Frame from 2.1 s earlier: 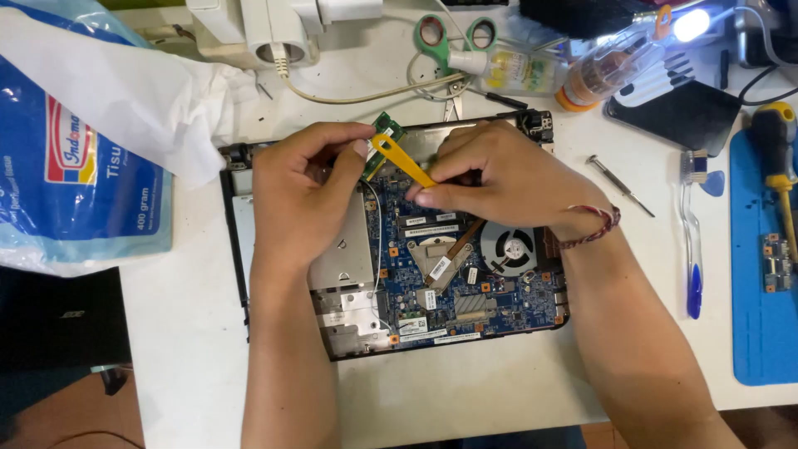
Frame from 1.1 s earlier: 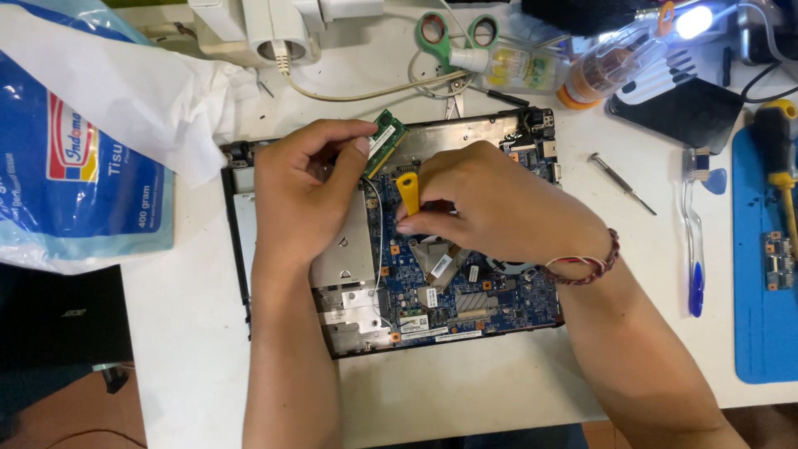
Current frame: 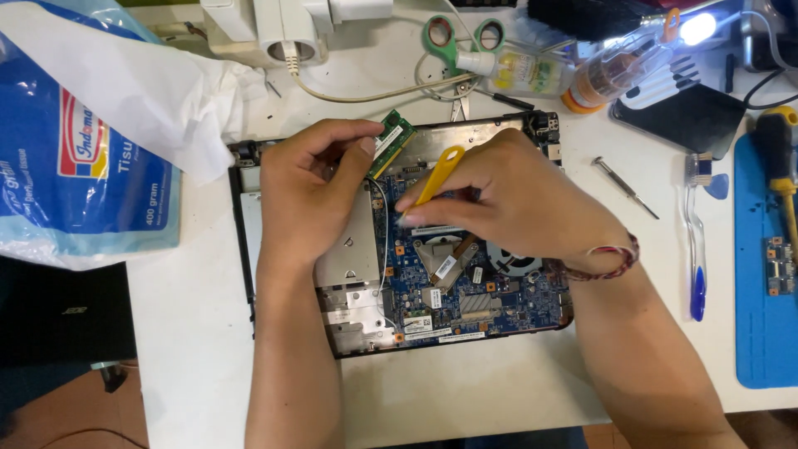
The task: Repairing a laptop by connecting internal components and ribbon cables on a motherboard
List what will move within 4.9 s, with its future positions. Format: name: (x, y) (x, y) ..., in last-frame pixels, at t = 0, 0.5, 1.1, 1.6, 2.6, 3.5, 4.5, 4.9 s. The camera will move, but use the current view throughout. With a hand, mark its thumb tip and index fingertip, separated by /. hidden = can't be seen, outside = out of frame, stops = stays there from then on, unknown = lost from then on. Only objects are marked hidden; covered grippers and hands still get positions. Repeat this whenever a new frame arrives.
yellow-handled brush: (434, 181) (415, 201) (439, 186) (465, 166) (454, 155) (436, 152) (453, 149) (451, 164)
right hand: (408, 220)/(398, 208) (413, 229)/(433, 233) (445, 208)/(443, 218) (439, 198)/(439, 191) (439, 192)/(442, 188) (420, 182)/(419, 181) (436, 172)/(426, 160) (422, 173)/(424, 171)

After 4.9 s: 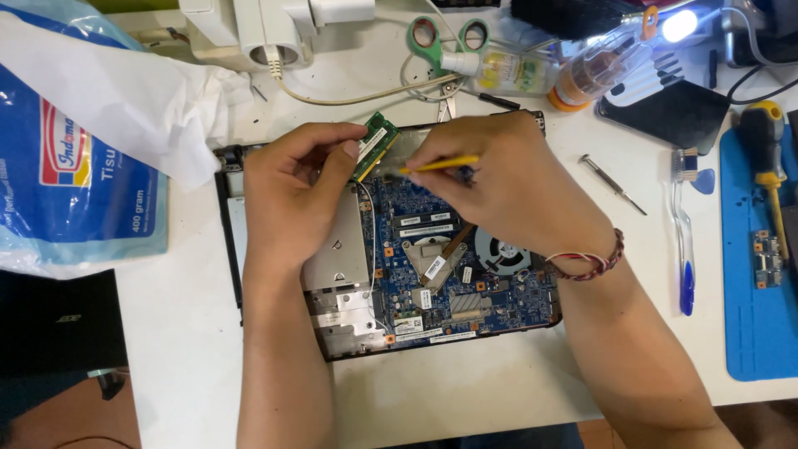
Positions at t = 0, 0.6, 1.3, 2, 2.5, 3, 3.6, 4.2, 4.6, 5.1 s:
green RAM module: (374, 147) (375, 146) (374, 146) (375, 146) (374, 145) (376, 145) (407, 151) (405, 149) (409, 153) (411, 180)
yellow-handled brush: (436, 165) (443, 164) (458, 160) (449, 156) (449, 130) (481, 109) (534, 90) (556, 107) (561, 126) (541, 115)
left hand: (351, 144)/(363, 133) (350, 144)/(364, 134) (350, 143)/(364, 133) (350, 144)/(364, 134) (350, 143)/(364, 133) (352, 145)/(366, 134) (390, 166)/(388, 144) (387, 164)/(386, 145) (389, 164)/(388, 145) (398, 178)/(396, 164)
right hand: (408, 174)/(410, 171) (425, 189)/(437, 185) (443, 186)/(451, 185) (429, 182)/(441, 180) (430, 147)/(434, 144) (451, 122)/(459, 125) (542, 109)/(514, 68) (569, 134)/(532, 69) (543, 115)/(534, 104) (426, 165)/(413, 162)

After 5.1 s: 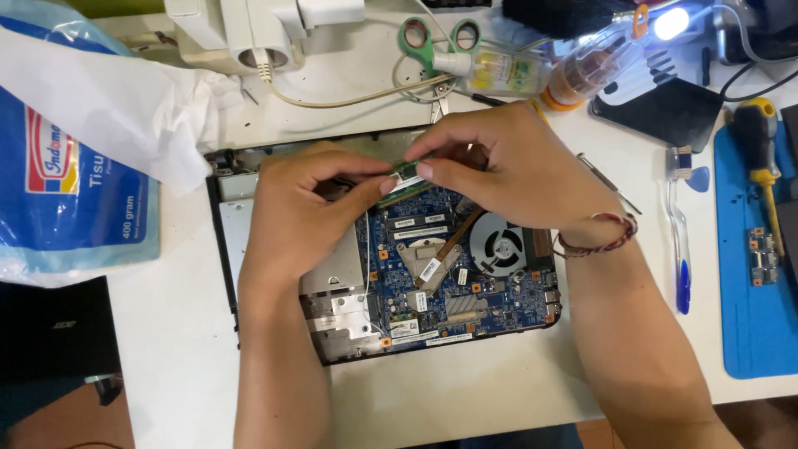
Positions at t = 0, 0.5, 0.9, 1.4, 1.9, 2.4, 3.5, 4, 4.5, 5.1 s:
green RAM module: (405, 183) (411, 192) (414, 196) (414, 198) (414, 196) (412, 201) stops
left hand: (393, 182)/(390, 168) (394, 188)/(396, 183) (397, 188)/(396, 185) (400, 191)/(397, 191) (397, 190)/(399, 184) (400, 193)/(400, 193) (398, 195)/(397, 177) (395, 189)/(395, 163) stops
right hand: (420, 169)/(407, 165) (423, 188)/(421, 181) (427, 191)/(426, 187) (428, 194)/(427, 192) (429, 191)/(426, 190) (428, 195)/(425, 194) (425, 195)/(427, 195) (429, 199)/(429, 194) (432, 198)/(415, 177) (434, 166)/(416, 155)

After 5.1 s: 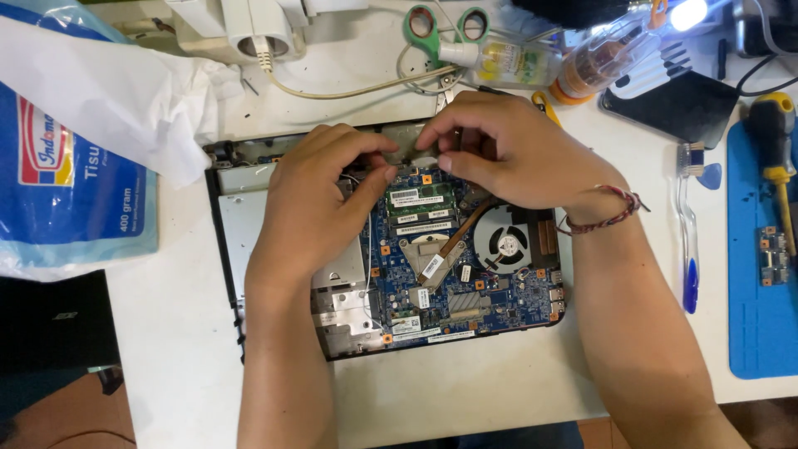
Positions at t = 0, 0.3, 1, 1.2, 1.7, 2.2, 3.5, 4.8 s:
left hand: (390, 167)/(395, 152) (378, 155)/(384, 152) (348, 148)/(353, 142) (349, 149)/(357, 148) (403, 244)/(414, 236) (312, 301)/(308, 291) (181, 266)/(191, 218) (223, 254)/(207, 221)
right hand: (439, 161)/(421, 150) (454, 127)/(438, 123) (543, 62)/(513, 75) (542, 93)/(514, 98) (570, 188)/(565, 176) (559, 192)/(555, 185) (535, 207)/(541, 197) (521, 206)/(534, 202)

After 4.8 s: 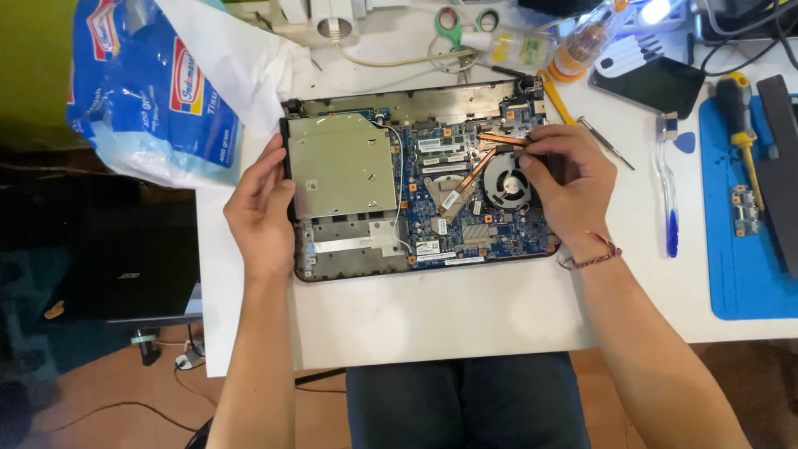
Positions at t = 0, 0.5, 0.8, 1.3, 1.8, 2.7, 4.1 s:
small blue USB port board: (744, 211) (744, 211) (744, 211) (744, 211) (744, 211) (747, 211) (346, 181)
left hand: (289, 183)/(282, 153) (291, 184)/(285, 155) (290, 186)/(284, 159) (295, 185)/(285, 162) (497, 177)/(492, 164) (700, 266)/(707, 256) (341, 187)/(331, 179)
right hand: (520, 155)/(530, 149) (543, 134)/(547, 131) (573, 138)/(568, 150) (585, 139)/(581, 176) (652, 140)/(637, 182) (744, 235)/(767, 235) (572, 181)/(576, 156)

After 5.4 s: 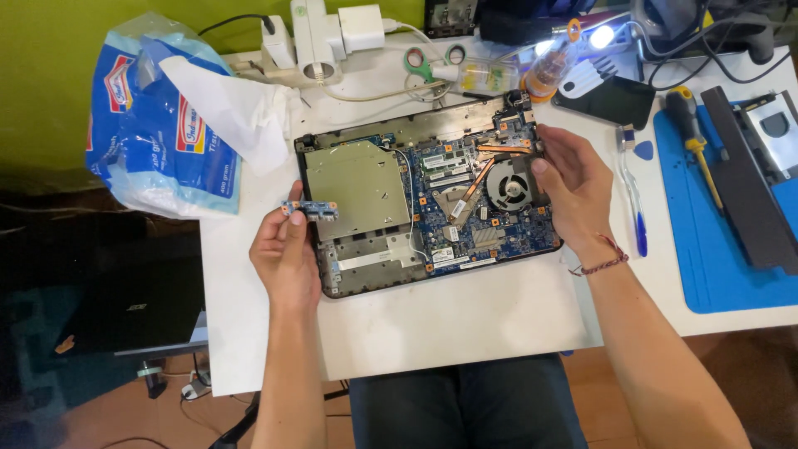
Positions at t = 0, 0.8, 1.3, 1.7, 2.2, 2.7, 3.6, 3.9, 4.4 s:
small blue USB port board: (311, 210) (309, 265) (314, 266) stops
white flat ribbon cable: (363, 261) (335, 258) (340, 264) (343, 263) stops
left hand: (298, 213)/(299, 211) (304, 257)/(293, 241) (316, 259)/(303, 242) (312, 258)/(300, 242) (308, 252)/(299, 238) (312, 257)/(300, 240) (318, 254)/(300, 237) (313, 256)/(295, 235) (325, 291)/(297, 247)
right hand: (530, 160)/(546, 128) (325, 273)/(324, 252) (331, 265)/(334, 262) (333, 263)/(333, 259) stops

